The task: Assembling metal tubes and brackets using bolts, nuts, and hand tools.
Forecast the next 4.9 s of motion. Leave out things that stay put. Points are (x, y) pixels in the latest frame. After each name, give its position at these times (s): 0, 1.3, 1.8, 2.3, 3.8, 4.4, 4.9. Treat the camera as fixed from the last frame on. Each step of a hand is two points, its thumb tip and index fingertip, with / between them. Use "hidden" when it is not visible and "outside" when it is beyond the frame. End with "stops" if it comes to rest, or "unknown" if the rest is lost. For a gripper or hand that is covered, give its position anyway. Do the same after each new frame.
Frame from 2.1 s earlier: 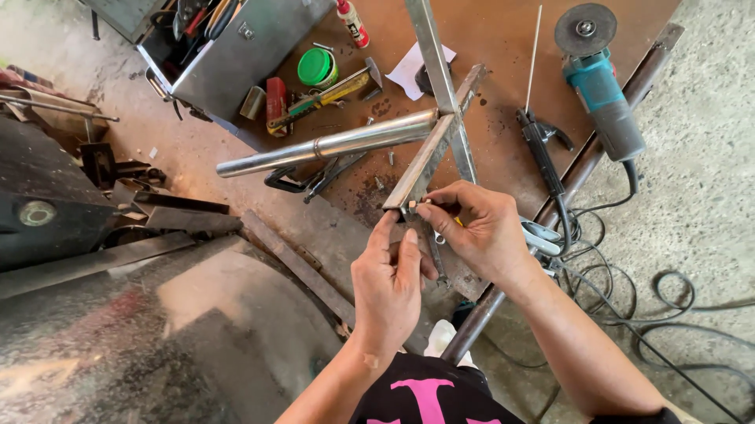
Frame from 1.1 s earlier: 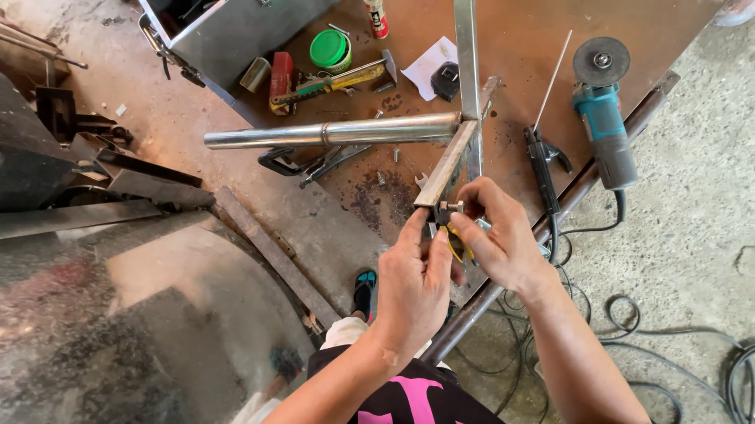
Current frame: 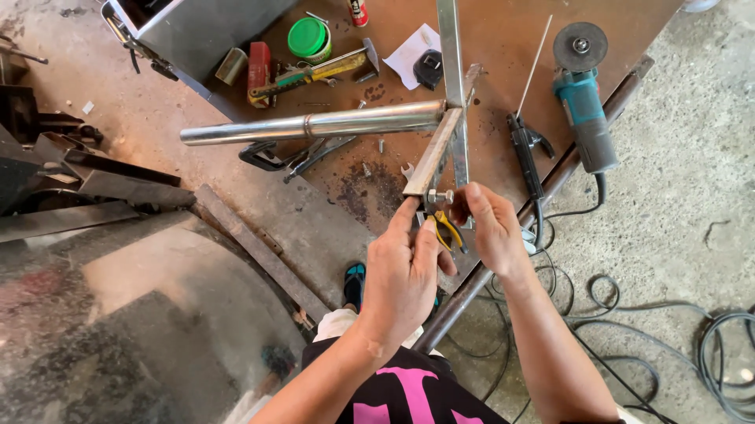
yellow and black long-nose pliers: (444, 227) (444, 227) (444, 227) (444, 227) (357, 251) (358, 230) (356, 229)
left hand: (431, 223)/(437, 197) (368, 305)/(363, 305) (373, 286)/(368, 285) (398, 236)/(391, 239) (322, 254)/(320, 266) (334, 221)/(337, 246) (337, 223)/(340, 250)
right hand: (469, 189)/(449, 210) (449, 247)/(438, 264) (429, 253)/(439, 248) (439, 252)/(453, 239) (315, 321)/(331, 282) (308, 289)/(325, 253) (309, 291)/(319, 256)

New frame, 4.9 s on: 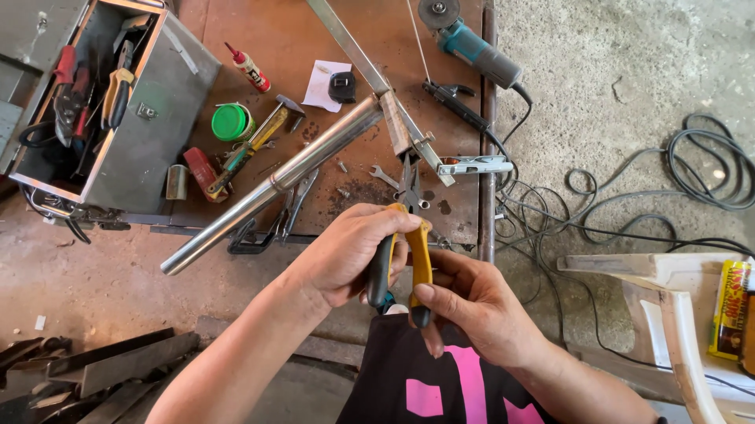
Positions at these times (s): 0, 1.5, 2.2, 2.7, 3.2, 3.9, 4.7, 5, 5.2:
yellow and black long-nose pliers: (405, 230) (401, 235) (391, 248) (394, 251) (400, 255) (396, 260) (376, 264) (379, 255) (377, 256)
left hand: (410, 214)/(423, 238) (401, 220)/(416, 240) (386, 228)/(411, 249) (387, 235)/(412, 259) (395, 233)/(421, 258) (397, 237)/(411, 255) (363, 255)/(367, 273) stops
right hand: (424, 289)/(401, 263) (418, 274)/(398, 242) (412, 291)/(414, 264) (409, 297)/(417, 276) (421, 300)/(427, 283) (473, 223)/(473, 226) (373, 315)/(366, 339) (370, 304)/(361, 324) (365, 305)/(355, 328)

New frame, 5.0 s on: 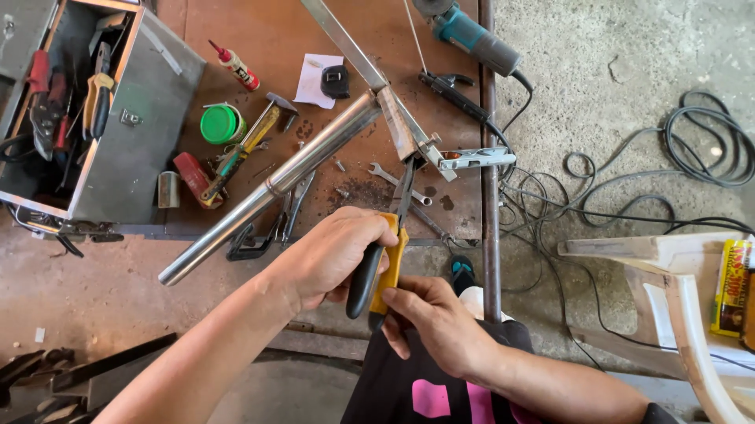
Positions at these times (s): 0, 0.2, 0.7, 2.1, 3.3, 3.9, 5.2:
yellow and black long-nose pliers: (390, 238) (389, 239) (388, 241) (375, 260) (373, 265) (372, 263) (368, 271)
large dark combination wrench: (431, 223) (431, 223) (431, 223) (419, 233) (450, 242) (429, 224) (380, 143)
left hand: (387, 232)/(383, 253) (386, 234)/(385, 252) (393, 249)/(387, 264) (375, 268)/(389, 286) (375, 268)/(387, 289) (374, 268)/(386, 288) (374, 280)/(382, 305)
right hand: (388, 288)/(379, 310) (384, 290)/(374, 314) (386, 293)/(373, 314) (424, 241)/(431, 232) (464, 247)/(453, 237) (434, 219)/(428, 202) (345, 104)/(376, 135)

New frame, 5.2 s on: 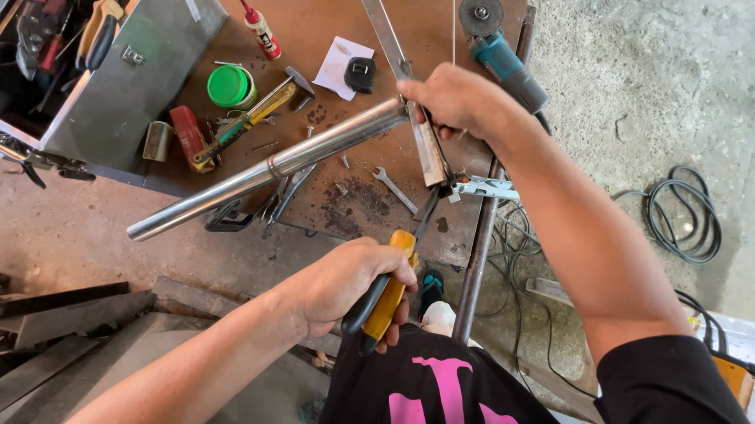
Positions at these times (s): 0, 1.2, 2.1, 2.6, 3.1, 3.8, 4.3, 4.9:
yellow and black long-nose pliers: (398, 261) (401, 260) (395, 266) (396, 262) (412, 262) (419, 257) stops
large dark combination wrench: (432, 132) (495, 248) (441, 112) (550, 146) (578, 195) (497, 315) (562, 296) (502, 252)
left hand: (404, 272)/(405, 299) (402, 266)/(411, 286) (401, 273)/(405, 294) (400, 266)/(410, 292) (408, 262)/(425, 290) (411, 257)/(426, 285) (419, 247)/(439, 265) (417, 247)/(435, 278)
right hand: (400, 81)/(423, 122) (497, 248)/(497, 235) (422, 85)/(456, 145) (539, 120)/(527, 144) (589, 178)/(562, 190) (478, 295)/(484, 309) (556, 273)/(539, 274) (489, 255)/(497, 237)

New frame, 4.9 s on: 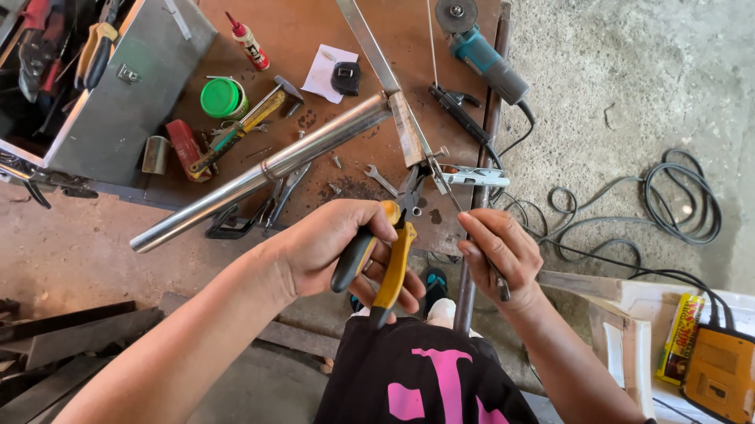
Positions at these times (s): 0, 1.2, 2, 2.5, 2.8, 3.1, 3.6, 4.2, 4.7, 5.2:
yellow and black long-nose pliers: (394, 236) (391, 251) (394, 237) (385, 236) (394, 236) (396, 236) (411, 239) (396, 241) (398, 236) (398, 222)
large dark combination wrench: (471, 230) (467, 223) (469, 217) (496, 247) (425, 301) (401, 317) (429, 322) (503, 262) (401, 327) (424, 308)
left hand: (386, 228)/(407, 257) (393, 243)/(409, 264) (394, 225)/(397, 258) (382, 228)/(389, 255) (395, 232)/(397, 261) (396, 232)/(398, 257) (410, 241)/(426, 248) (385, 248)/(413, 261) (388, 232)/(389, 257) (389, 211)/(395, 242)
right hand: (459, 234)/(465, 215) (470, 213)/(459, 204) (461, 213)/(455, 196) (502, 260)/(482, 240) (403, 287)/(404, 318) (397, 272)/(374, 286) (426, 280)/(404, 270) (490, 248)/(476, 245) (392, 296)/(375, 327) (414, 276)/(407, 304)

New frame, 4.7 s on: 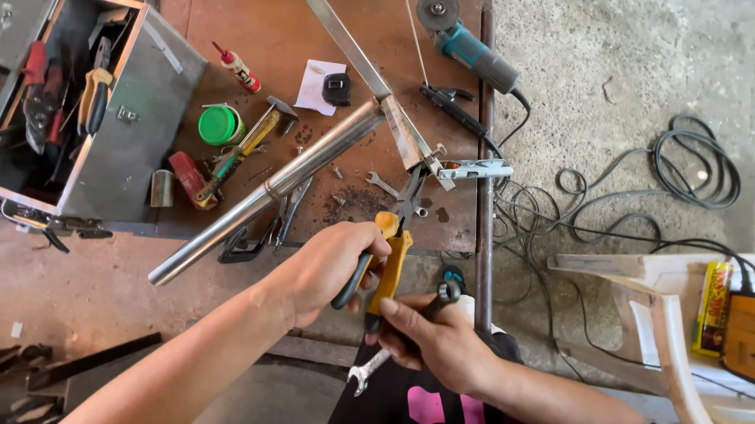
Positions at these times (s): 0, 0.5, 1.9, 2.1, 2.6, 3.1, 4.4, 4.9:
yellow and black long-nose pliers: (390, 244) (387, 231) (405, 259) (407, 261) (416, 259) (404, 265) (437, 294) (438, 284)
large dark combination wrench: (403, 333) (424, 312) (433, 356) (443, 360) (457, 353) (517, 260) (479, 344) (535, 321)
left hand: (379, 241)/(384, 265) (377, 221)/(387, 251) (405, 260)/(399, 300) (409, 262)/(388, 292) (424, 260)/(430, 298) (402, 261)/(430, 285) (434, 359)/(438, 351) (430, 316)/(422, 333)
right hand: (392, 304)/(378, 337) (411, 281)/(407, 310) (419, 326)/(414, 345) (426, 331)/(420, 338) (444, 315)/(432, 325) (521, 253)/(503, 262) (445, 390)/(464, 348) (512, 311)/(502, 311)

